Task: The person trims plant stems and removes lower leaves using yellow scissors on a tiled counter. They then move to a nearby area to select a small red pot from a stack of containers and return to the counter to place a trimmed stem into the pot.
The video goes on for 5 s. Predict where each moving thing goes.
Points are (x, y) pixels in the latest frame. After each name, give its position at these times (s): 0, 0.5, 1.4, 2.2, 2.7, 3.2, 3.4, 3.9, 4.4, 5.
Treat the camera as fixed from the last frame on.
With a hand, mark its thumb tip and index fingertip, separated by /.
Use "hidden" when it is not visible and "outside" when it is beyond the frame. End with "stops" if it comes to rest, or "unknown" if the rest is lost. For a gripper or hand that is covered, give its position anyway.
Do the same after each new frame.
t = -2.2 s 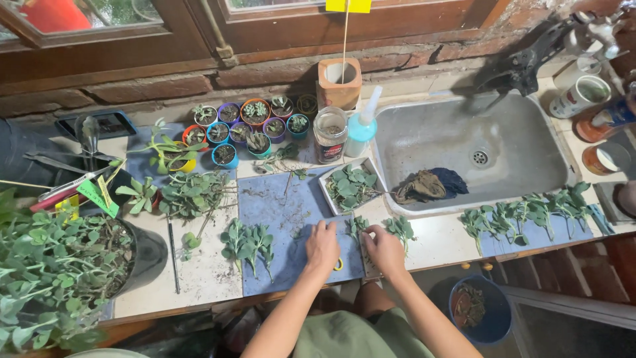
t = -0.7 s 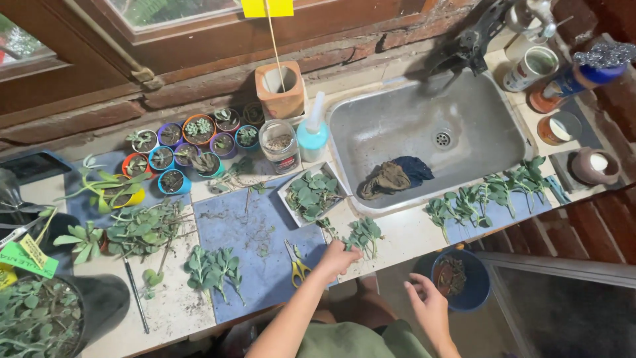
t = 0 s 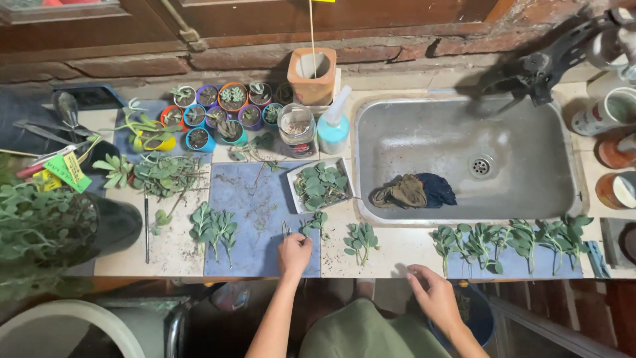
yellow scissors: (287, 237) (256, 235) (252, 237) stops
leafy succulent cutting: (443, 242) (443, 242) (441, 242) (422, 237) (407, 240) stops
thin succulent cutting with few leaves: (462, 241) (462, 241) (462, 241) (462, 241) (455, 235) (441, 236) (427, 239) (426, 240) (427, 250) (427, 250)
bushy succulent cutting: (479, 244) (479, 244) (479, 244) (479, 244) (479, 244) (479, 244) (479, 244) (479, 244) (480, 238) (441, 247)
left hand: (308, 238)/(307, 251) (265, 247)/(264, 235) (315, 240)/(304, 236) (399, 264)/(395, 264) (389, 266)/(386, 267) (393, 268)/(390, 273) (408, 264)/(397, 258) (405, 255)/(395, 248) (395, 256)/(381, 247) (384, 262)/(374, 254)
right hand: (410, 278)/(409, 271) (400, 284)/(397, 278) (453, 274)/(448, 275) (425, 256)/(424, 258) (457, 253)/(455, 255) (438, 246)/(440, 257) (421, 249)/(423, 250) (417, 250)/(416, 251) (484, 251)/(497, 250) (461, 250)/(460, 254)

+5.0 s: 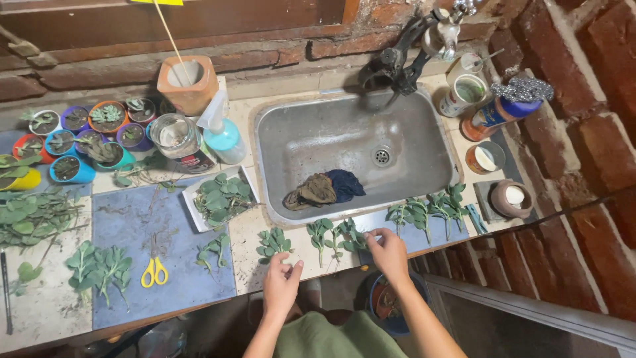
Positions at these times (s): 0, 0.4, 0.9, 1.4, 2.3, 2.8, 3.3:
slender succulent cutting: (397, 215) (398, 217) (377, 228) (377, 228) (377, 228) hidden hidden
leafy succulent cutting: (417, 214) (417, 214) (417, 214) (400, 220) (389, 225) hidden hidden
left hand: (299, 263)/(290, 257) (297, 266)/(288, 262) (294, 267)/(286, 262) (293, 269)/(287, 265) (279, 274)/(274, 289) (190, 306)/(193, 313) (76, 285)/(70, 287)
right hand: (368, 235)/(369, 239) (392, 231)/(398, 233) (403, 227)/(411, 225) (408, 239)/(409, 238) (352, 248)/(354, 245) (289, 271)/(290, 267) (256, 260)/(261, 256)

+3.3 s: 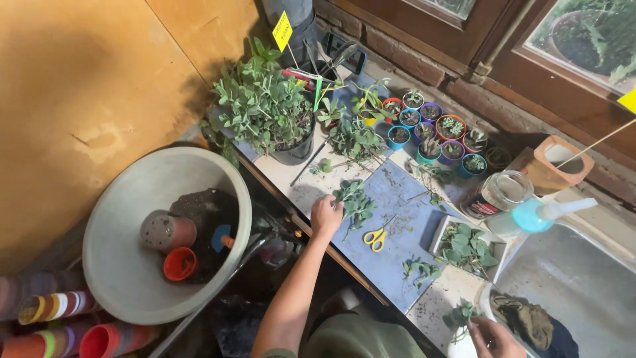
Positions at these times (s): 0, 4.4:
left hand: (341, 202)/(335, 198) outside
right hand: (466, 325)/(467, 324) (112, 329)/(104, 319)

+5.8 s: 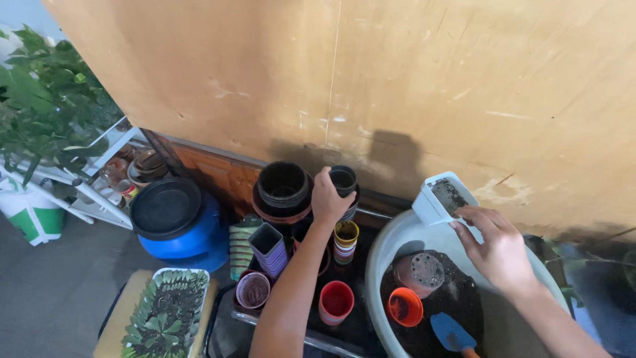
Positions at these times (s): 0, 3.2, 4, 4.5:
white square pot: (443, 200) (276, 153) stops
stack of small black pots: (341, 183) (278, 181) stops
terracotta-colored pot with black interior: hidden (336, 184) (522, 283) outside
left hand: (355, 192)/(330, 168) (342, 197)/(341, 197) (488, 321)/(514, 319) outside

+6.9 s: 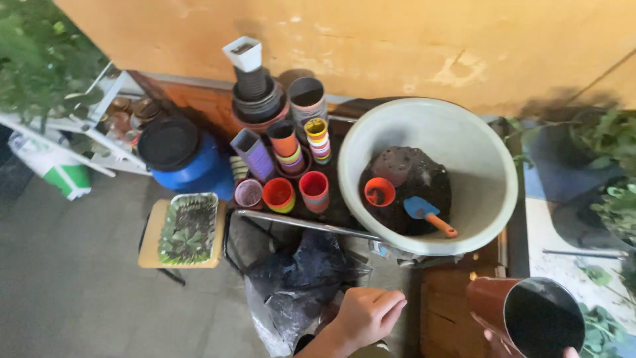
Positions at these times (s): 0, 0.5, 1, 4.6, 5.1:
terracotta-colored pot with black interior: hidden (527, 330) (491, 334) (445, 299) (369, 182)
left hand: (402, 299)/(395, 307) (434, 301)/(428, 275) (421, 293)/(421, 274) (420, 302)/(413, 277) (351, 183)/(338, 171)

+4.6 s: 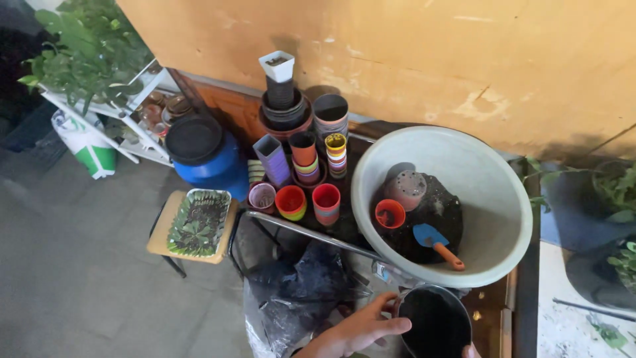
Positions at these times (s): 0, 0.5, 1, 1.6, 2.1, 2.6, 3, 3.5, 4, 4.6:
terracotta-colored pot with black interior: (433, 323) (374, 198) (329, 85) (325, 109) stops
small red pot: (390, 214) (390, 214) (390, 214) (390, 214) (385, 218) (429, 217) (422, 230) (414, 204) (392, 220) (369, 200)
left hand: (407, 319)/(404, 297) (355, 195)/(346, 183) (318, 79)/(317, 91) (365, 133)/(361, 124) (385, 248)/(386, 239) (414, 235)/(411, 233) (406, 269)/(413, 249) (343, 275)/(345, 257) (330, 275)/(331, 260) (365, 223)/(360, 201)

